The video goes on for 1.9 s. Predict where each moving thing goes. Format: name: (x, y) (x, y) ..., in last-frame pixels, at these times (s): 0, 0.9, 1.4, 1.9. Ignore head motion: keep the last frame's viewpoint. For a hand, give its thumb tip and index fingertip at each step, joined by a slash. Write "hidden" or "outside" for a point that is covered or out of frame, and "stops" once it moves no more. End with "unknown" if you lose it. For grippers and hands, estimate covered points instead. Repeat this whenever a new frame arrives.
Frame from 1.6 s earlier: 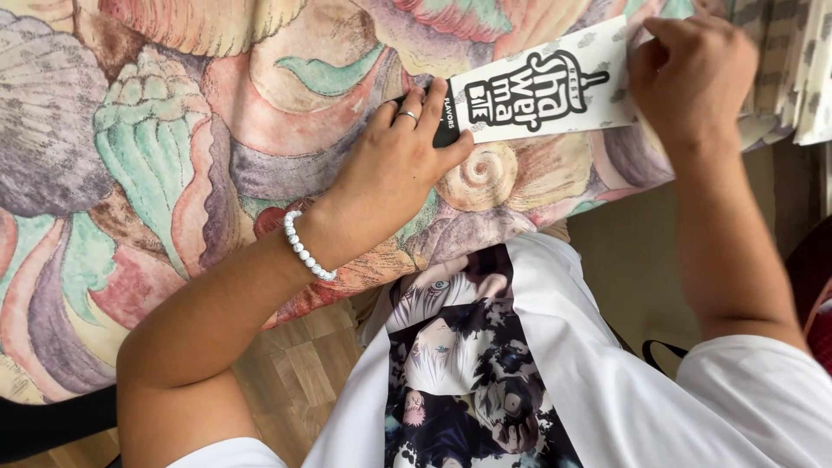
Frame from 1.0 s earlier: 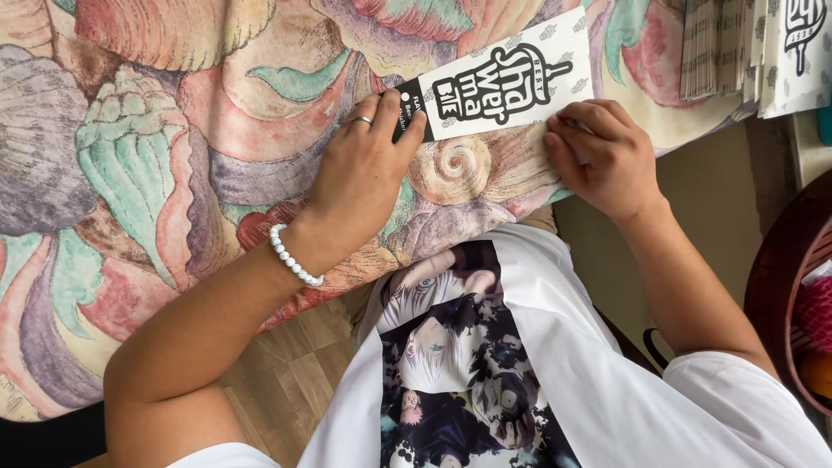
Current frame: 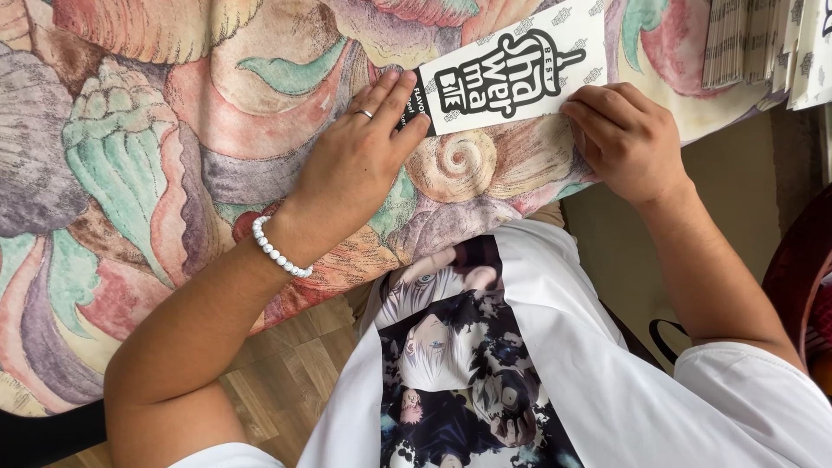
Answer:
left hand: (392, 135)/(418, 123) (397, 142)/(438, 114) (387, 133)/(426, 108) (413, 87)/(406, 82)
right hand: (579, 105)/(567, 105) (518, 26)/(519, 33) (546, 128)/(531, 113) (535, 110)/(531, 93)

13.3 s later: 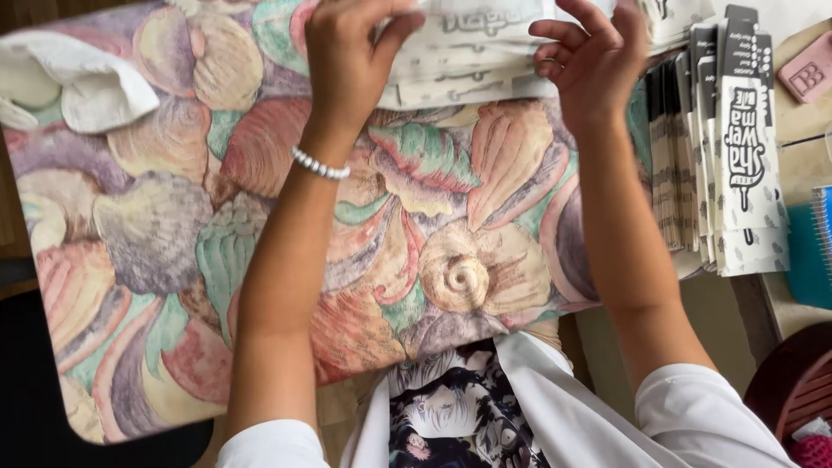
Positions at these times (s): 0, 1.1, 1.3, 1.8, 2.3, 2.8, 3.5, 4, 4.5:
unfolded printed shawarma wrapper sheet: (471, 29) (442, 144) (436, 155) (445, 156) (430, 136) (426, 144) (423, 133) (418, 129) (414, 126)
left hand: (422, 39)/(411, 40) (380, 174)/(379, 165) (373, 174)/(375, 153) (386, 184)/(388, 163) (390, 188)/(387, 205) (371, 181)/(370, 161) (374, 176)/(375, 159) (372, 170)/(369, 150) (367, 165)/(361, 146)
right hand: (609, 11)/(560, 15) (523, 110)/(532, 88) (522, 122)/(527, 68) (518, 116)/(524, 75) (508, 119)/(513, 98) (505, 125)/(511, 98) (502, 127)/(508, 102) (498, 128)/(508, 79) (497, 126)/(512, 80)

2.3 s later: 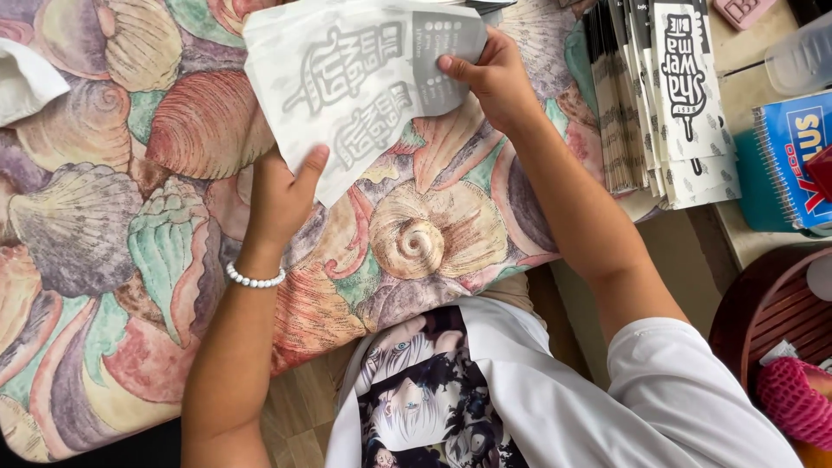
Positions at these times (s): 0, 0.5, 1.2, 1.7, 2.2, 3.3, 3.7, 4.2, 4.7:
unfolded printed shawarma wrapper sheet: (358, 88) (354, 97) (350, 86) (344, 82) (339, 79) (361, 98) (397, 180) stops
left hand: (320, 146)/(322, 168) (296, 139)/(296, 120) (301, 134)/(303, 119) (299, 129)/(295, 110) (294, 124)/(286, 107) (309, 147)/(321, 143) (285, 129)/(283, 114) (332, 116)/(333, 111) (319, 111)/(329, 109)
right hand: (438, 64)/(442, 43) (435, 70)/(438, 42) (433, 73)/(437, 46) (429, 76)/(434, 22) (428, 72)/(437, 22) (347, 31)/(358, 36) (370, 117)/(370, 117) (371, 118)/(374, 114) (388, 108)/(387, 114)

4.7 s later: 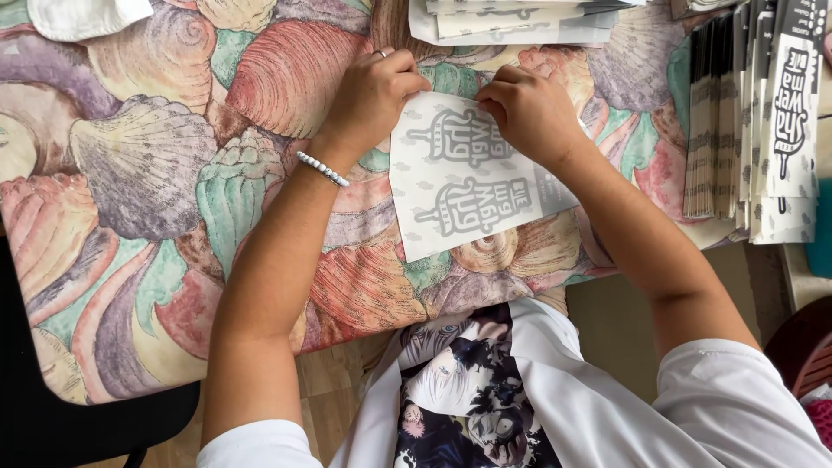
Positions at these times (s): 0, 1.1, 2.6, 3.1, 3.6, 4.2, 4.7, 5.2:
left hand: (416, 88)/(427, 89) (432, 98)/(412, 103) (427, 133)/(434, 94) (427, 131)/(436, 95) (426, 135)/(445, 95) (427, 130)/(449, 94) (422, 130)/(458, 101) (421, 126)/(469, 101)
right hand: (485, 97)/(480, 103) (488, 112)/(457, 99) (479, 113)/(453, 100) (548, 111)/(512, 109) (567, 113)/(523, 105) (565, 117)/(525, 109) (571, 115)/(517, 110) (575, 109)/(503, 108)

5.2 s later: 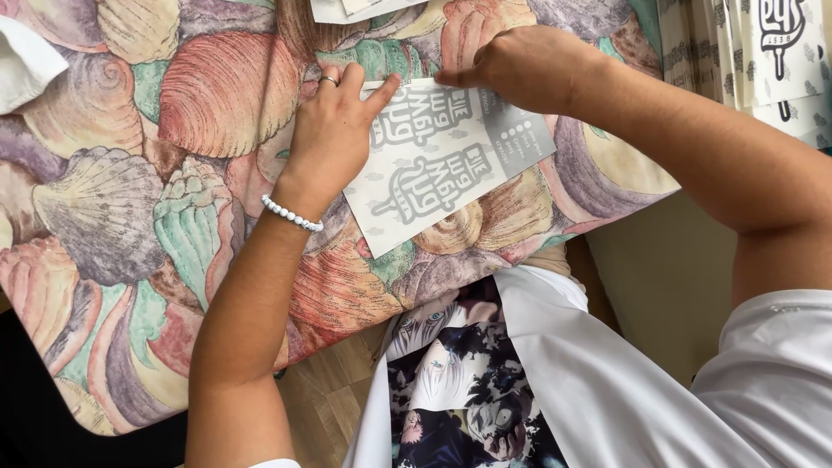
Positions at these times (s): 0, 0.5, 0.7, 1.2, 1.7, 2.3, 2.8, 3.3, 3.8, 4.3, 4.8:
left hand: (352, 115)/(395, 76) (359, 116)/(402, 79) (364, 117)/(403, 81) (359, 117)/(400, 82) (341, 128)/(359, 87) (361, 118)/(386, 89) (355, 107)/(374, 87) (369, 96)/(373, 88) (342, 105)/(358, 98) (351, 116)/(367, 91) (351, 116)/(362, 90)
right hand: (516, 56)/(439, 74) (519, 59)/(445, 77) (514, 72)/(472, 77) (538, 56)/(529, 48) (504, 102)/(500, 96) (434, 100)/(435, 96) (503, 87)/(506, 97) (414, 109)/(407, 91) (463, 101)/(457, 102) (464, 99)/(467, 99) (435, 102)/(435, 98)

